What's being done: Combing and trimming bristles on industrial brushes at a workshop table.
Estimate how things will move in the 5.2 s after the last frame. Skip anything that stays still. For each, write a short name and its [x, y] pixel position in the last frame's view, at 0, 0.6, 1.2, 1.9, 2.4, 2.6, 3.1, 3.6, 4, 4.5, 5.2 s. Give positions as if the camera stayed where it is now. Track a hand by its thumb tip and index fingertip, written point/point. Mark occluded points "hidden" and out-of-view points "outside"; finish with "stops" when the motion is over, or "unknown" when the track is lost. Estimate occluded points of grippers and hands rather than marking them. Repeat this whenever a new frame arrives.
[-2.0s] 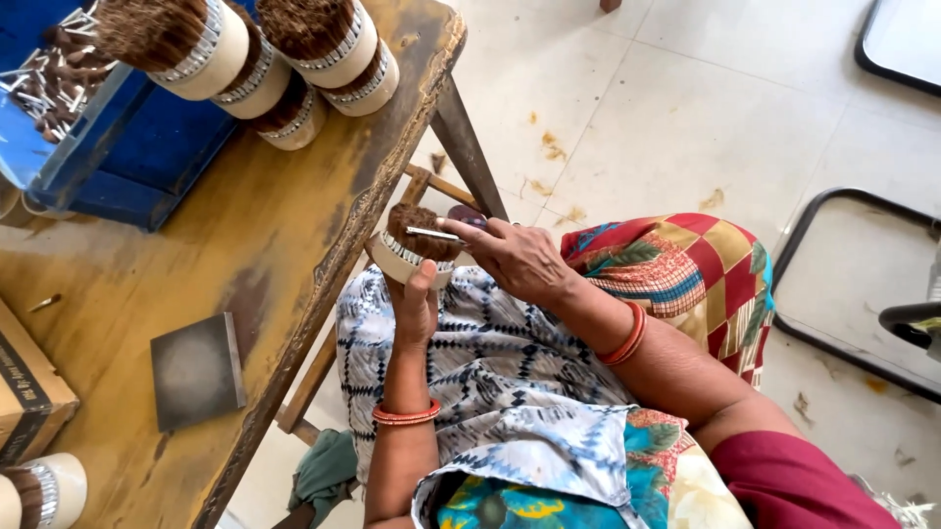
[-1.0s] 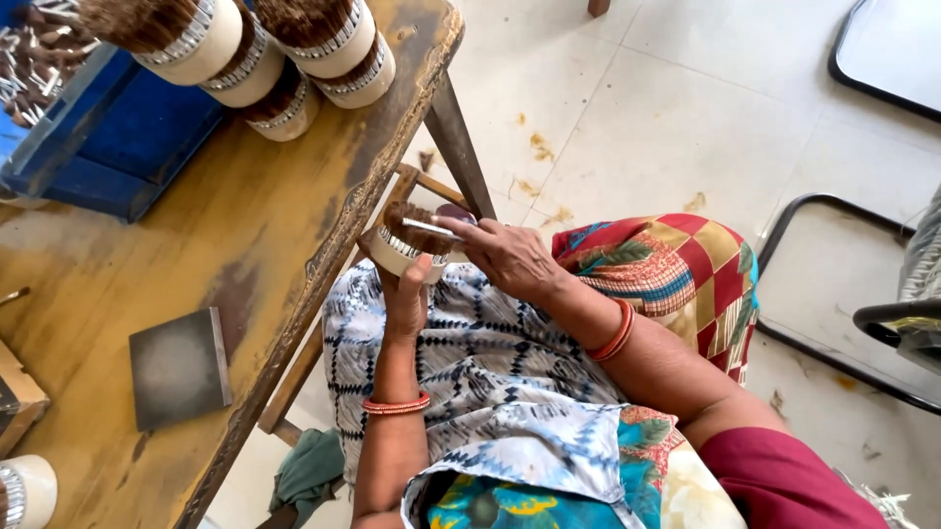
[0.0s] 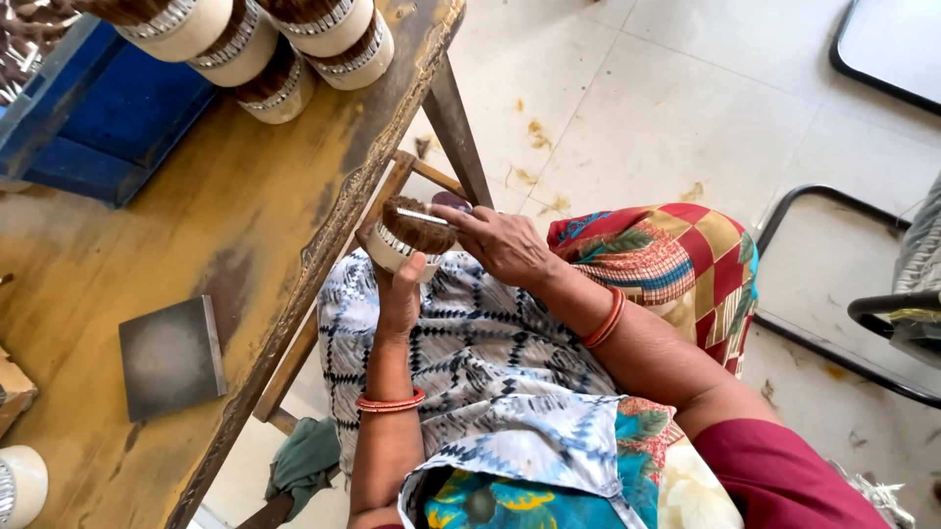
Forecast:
brown bristle bundle in cream ring: [410, 238] [400, 240] [496, 259] [410, 246] [415, 237] [399, 240] [410, 243] [399, 238] [399, 246] [436, 247] [411, 244]
metal comb: [425, 217] [424, 241] [452, 147] [425, 230] [443, 184] [427, 249] [418, 217] [442, 235] [423, 237] [451, 168] [427, 225]
left hand: [418, 259]/[388, 216] [398, 256]/[400, 224] [494, 297]/[465, 223] [418, 269]/[382, 222] [414, 266]/[417, 225] [394, 260]/[398, 221] [416, 267]/[388, 222] [402, 258]/[398, 221] [410, 267]/[380, 228] [439, 271]/[420, 225] [425, 269]/[389, 230]
right hand: [455, 239]/[435, 203] [461, 250]/[438, 216] [480, 185]/[471, 152] [454, 249]/[432, 212] [470, 221]/[458, 182] [467, 255]/[443, 223] [451, 237]/[427, 202] [468, 245]/[447, 211] [451, 255]/[430, 219] [473, 197]/[463, 157] [456, 246]/[434, 210]

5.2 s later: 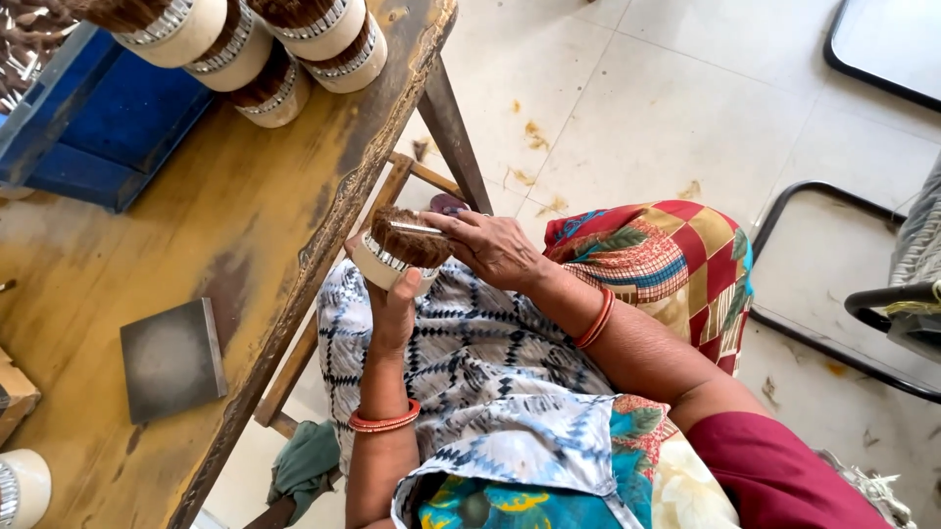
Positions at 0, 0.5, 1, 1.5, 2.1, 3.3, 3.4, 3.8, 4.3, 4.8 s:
brown bristle bundle in cream ring: [401, 248] [415, 251] [396, 248] [426, 250] [398, 256] [390, 260] [392, 258] [388, 278] [130, 353] [123, 338]
metal comb: [418, 229] [441, 184] [416, 237] [436, 169] [414, 240] [408, 243] [408, 239] [433, 180] [440, 175] [442, 168]
left hand: [415, 273]/[379, 234] [429, 271]/[396, 226] [405, 275]/[370, 233] [436, 283]/[408, 224] [405, 279]/[373, 231] [395, 285]/[367, 238] [394, 282]/[367, 237] [419, 322]/[349, 244] [194, 342]/[97, 345] [190, 334]/[80, 331]
right hand: [446, 249]/[424, 214] [464, 210]/[453, 169] [447, 253]/[423, 218] [461, 197]/[453, 163] [444, 254]/[422, 216] [440, 254]/[416, 220] [439, 252]/[415, 217] [461, 201]/[446, 164] [465, 201]/[455, 175] [465, 195]/[458, 168]

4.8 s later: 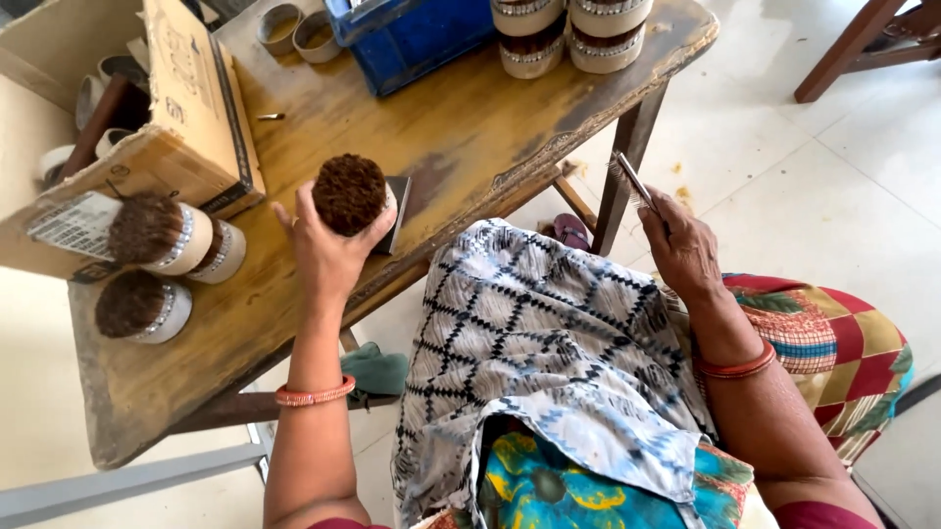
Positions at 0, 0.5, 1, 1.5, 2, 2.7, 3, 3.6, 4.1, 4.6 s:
brown bristle bundle in cream ring: [353, 197] [455, 128] [484, 104] stops
brown bristle bundle in white ring: [143, 307] [143, 307] [145, 305] [238, 320] [625, 195] [564, 224] [456, 194] [418, 182] [418, 182] [428, 170]
metal comb: [632, 182] [630, 183] [636, 180] [661, 178] [664, 175] [637, 186] [646, 188] [606, 230] [635, 205] [639, 189]
left hand: [390, 218]/[322, 180] [482, 154]/[412, 101] [185, 291]/[41, 327] [294, 337]/[200, 309] [635, 223]/[605, 160] [541, 221]/[570, 217] [502, 224]/[429, 185] [593, 235]/[569, 182] [379, 372]/[366, 363] [465, 201]/[379, 142]
right hand: [642, 212]/[645, 188] [643, 214]/[648, 193] [644, 208]/[645, 196] [666, 212]/[658, 213] [673, 212]/[677, 186] [649, 220]/[633, 235] [653, 220]/[636, 223] [640, 228]/[636, 271] [671, 213]/[659, 254] [662, 210]/[631, 217]

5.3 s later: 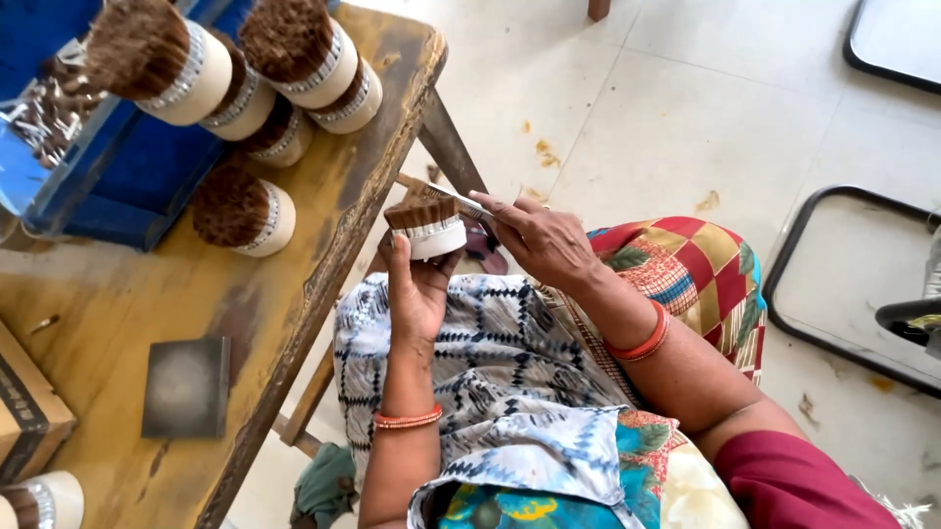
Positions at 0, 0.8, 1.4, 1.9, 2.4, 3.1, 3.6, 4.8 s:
brown bristle bundle in white ring: [425, 226] [408, 261] [476, 294] [402, 267] [512, 299] [408, 263] [418, 257] [410, 270]
metal comb: [456, 200] [427, 252] [473, 185] [418, 262] [451, 179] [423, 250] [456, 184] [429, 264]
left hand: [412, 242]/[407, 214] [421, 272]/[378, 240] [465, 294]/[430, 246] [403, 280]/[406, 249] [483, 294]/[446, 239] [417, 279]/[389, 243] [431, 268]/[425, 235] [412, 282]/[388, 245]
right hand: [495, 225]/[477, 188] [461, 268]/[437, 236] [481, 222]/[475, 195] [458, 275]/[431, 243] [467, 211]/[460, 183] [453, 269]/[431, 232] [473, 211]/[466, 171] [459, 277]/[432, 246]

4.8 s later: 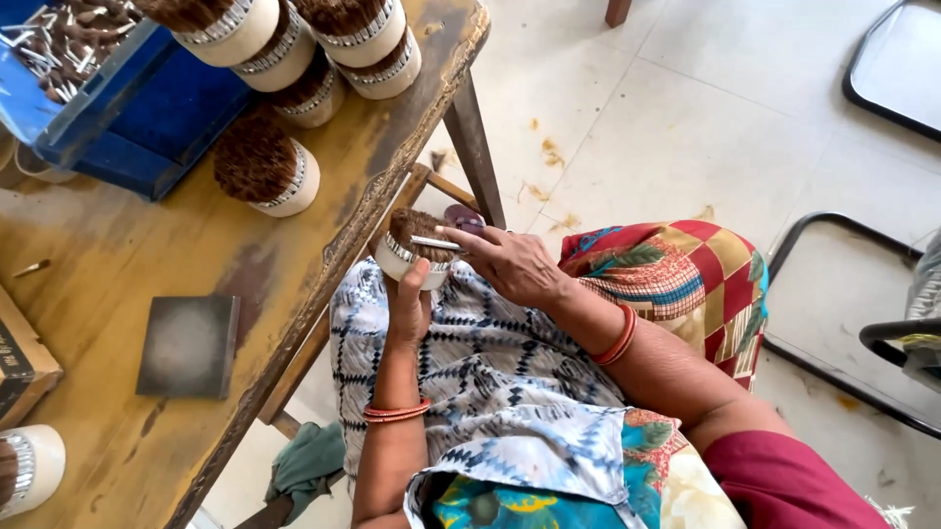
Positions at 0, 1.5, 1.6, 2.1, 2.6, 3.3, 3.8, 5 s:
brown bristle bundle in white ring: [416, 248] [414, 249] [420, 254] [445, 245] [416, 247] [416, 253] [406, 233] [537, 301]
metal comb: [437, 244] [436, 238] [437, 233] [462, 170] [438, 238] [430, 231] [459, 188] [466, 164]
left hand: [419, 260]/[394, 221] [427, 269]/[392, 235] [431, 272]/[396, 238] [449, 269]/[437, 224] [421, 270]/[391, 226] [426, 272]/[395, 236] [409, 258]/[412, 224] [498, 298]/[467, 232]
right hand: [466, 260]/[442, 225] [460, 256]/[444, 219] [460, 253]/[443, 216] [482, 195]/[478, 169] [461, 255]/[445, 218] [453, 250]/[439, 222] [478, 219]/[471, 192] [480, 204]/[485, 191]

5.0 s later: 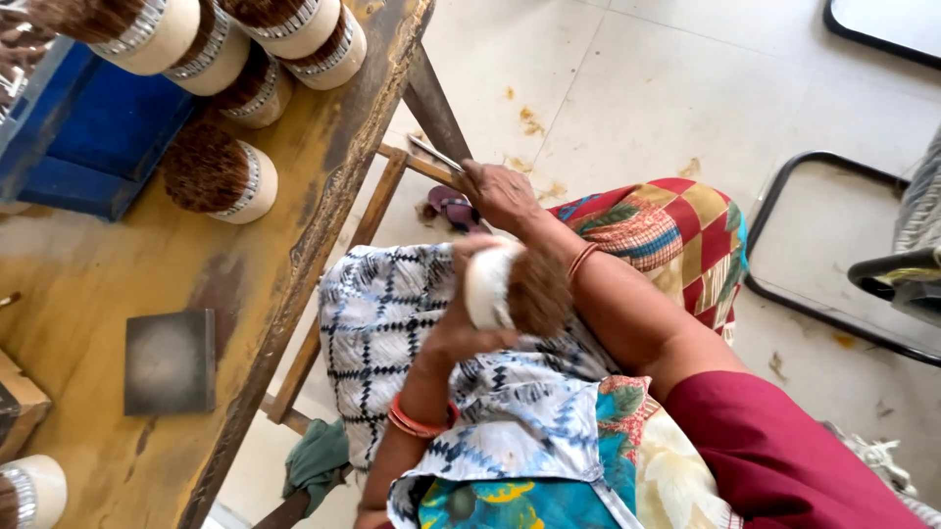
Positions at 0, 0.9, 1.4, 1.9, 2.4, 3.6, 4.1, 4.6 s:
brown bristle bundle in white ring: [515, 289] [390, 250] [373, 244] [384, 251] [412, 232] [398, 242] [389, 260] [442, 261]
metal comb: [435, 156] [406, 229] [435, 227] [411, 238] [456, 142] [444, 162] [422, 253] [424, 142]
left hand: [474, 290]/[439, 226] [401, 271]/[368, 236] [378, 266]/[366, 222] [400, 271]/[358, 236] [431, 262]/[409, 212] [415, 266]/[379, 215] [380, 279]/[372, 231] [448, 304]/[413, 231]
right hand: [453, 195]/[459, 181] [434, 242]/[430, 222] [455, 239]/[451, 223] [436, 249]/[434, 227] [472, 173]/[476, 178] [462, 189]/[467, 194] [451, 255]/[446, 230] [453, 177]/[466, 184]

